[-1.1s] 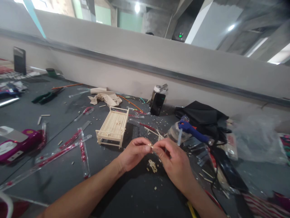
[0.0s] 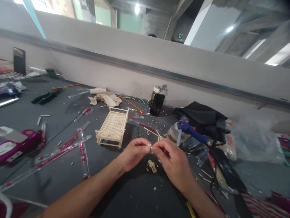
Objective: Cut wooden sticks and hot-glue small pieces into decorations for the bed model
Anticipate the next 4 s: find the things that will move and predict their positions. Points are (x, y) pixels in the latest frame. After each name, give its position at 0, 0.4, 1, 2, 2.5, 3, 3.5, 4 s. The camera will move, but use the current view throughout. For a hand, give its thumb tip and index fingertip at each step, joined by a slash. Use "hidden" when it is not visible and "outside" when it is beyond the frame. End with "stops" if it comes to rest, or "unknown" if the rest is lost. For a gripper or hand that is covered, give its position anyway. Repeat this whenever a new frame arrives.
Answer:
small glued wooden decoration: (150, 147) (149, 144) (150, 143) (153, 147) (153, 147) (150, 143) (147, 139) (145, 137)
left hand: (150, 149)/(150, 147) (148, 146)/(149, 144) (149, 145)/(150, 142) (154, 150)/(153, 147) (154, 151)/(153, 148) (151, 146)/(150, 143) (147, 141)/(147, 139) (145, 138)/(144, 137)
right hand: (153, 146)/(154, 152) (153, 150)/(154, 149) (155, 146)/(154, 145) (156, 148)/(154, 150) (157, 148)/(155, 151) (159, 153)/(157, 151) (158, 155)/(153, 157) (144, 151)/(143, 150)

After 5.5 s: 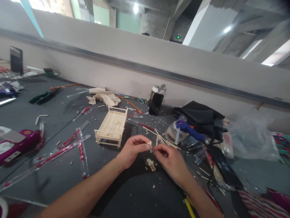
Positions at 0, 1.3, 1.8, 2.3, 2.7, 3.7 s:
blue hot glue gun: (186, 127) (186, 127) (186, 127) (216, 129) (196, 171) (185, 166)
right hand: (156, 150)/(153, 152) (155, 147)/(152, 145) (194, 137)/(201, 120) (205, 135)/(201, 128) (195, 178)/(180, 177) (180, 172)/(173, 182)

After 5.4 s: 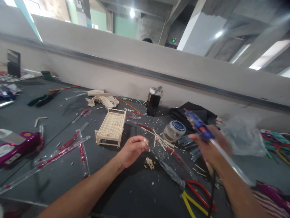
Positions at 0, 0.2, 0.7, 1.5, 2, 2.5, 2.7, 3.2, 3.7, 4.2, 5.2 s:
blue hot glue gun: (201, 128) (183, 125) (183, 126) (180, 126) stops
small glued wooden decoration: (146, 142) (145, 139) (143, 136) (144, 139) (145, 138) (149, 144) stops
short cut wooden stick piece: hidden hidden hidden hidden (162, 157) (159, 148) (155, 147) (153, 146) (152, 146) (152, 145) hidden
left hand: (146, 143)/(146, 142) (145, 142)/(145, 141) (142, 138)/(143, 137) (146, 141)/(145, 140) (146, 142)/(146, 140) (150, 147)/(149, 144) (151, 147)/(150, 145) (152, 149)/(150, 146) (152, 148)/(150, 145) (152, 148)/(151, 145) (151, 146)/(149, 144)
right hand: (191, 135)/(193, 132) (180, 125)/(184, 125) (183, 131)/(188, 122) (158, 156)/(157, 159) (163, 154)/(162, 159) (160, 148)/(157, 147) (158, 146)/(157, 146) (156, 144)/(156, 145) (155, 144)/(156, 146) (155, 144)/(155, 146) (157, 145)/(157, 144)

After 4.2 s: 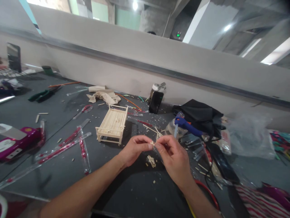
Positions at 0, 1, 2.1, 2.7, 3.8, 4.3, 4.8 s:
right hand: (157, 143)/(158, 145) (160, 144)/(160, 143) (155, 144)/(155, 145) (157, 141)/(153, 140) (154, 143)/(153, 145) stops

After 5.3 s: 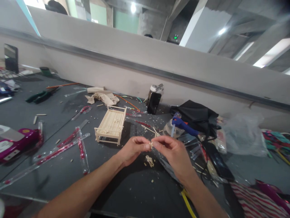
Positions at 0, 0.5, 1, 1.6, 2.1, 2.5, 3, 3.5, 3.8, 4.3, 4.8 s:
left hand: (151, 146)/(150, 146) (150, 145)/(149, 144) (151, 145)/(149, 144) (151, 145)/(149, 144) (151, 145)/(149, 143) (153, 149)/(151, 146) stops
right hand: (153, 141)/(151, 142) (154, 145)/(152, 143) (154, 144)/(154, 146) (154, 146)/(154, 148) (153, 148)/(152, 144) (156, 148)/(154, 149) (158, 151)/(156, 152) (156, 151)/(155, 152) (157, 150)/(156, 151) stops

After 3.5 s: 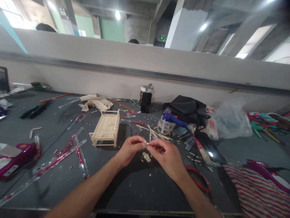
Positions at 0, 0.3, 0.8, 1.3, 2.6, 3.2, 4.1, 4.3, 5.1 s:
small glued wooden decoration: (147, 144) (147, 144) (146, 144) (146, 143) (147, 144) (145, 142) (146, 143) (145, 142) (142, 138)
left hand: (147, 145)/(146, 144) (147, 146)/(146, 144) (147, 147)/(145, 145) (147, 145)/(145, 144) (147, 147)/(146, 145) (145, 145)/(143, 143) (147, 145)/(146, 143) (146, 145)/(145, 143) (143, 139)/(142, 140)
right hand: (148, 146)/(148, 147) (149, 145)/(148, 146) (149, 144)/(148, 147) (149, 144)/(148, 145) (149, 144)/(148, 148) (148, 145)/(149, 147) (148, 145)/(148, 148) (150, 144)/(150, 146) (176, 124)/(178, 113)

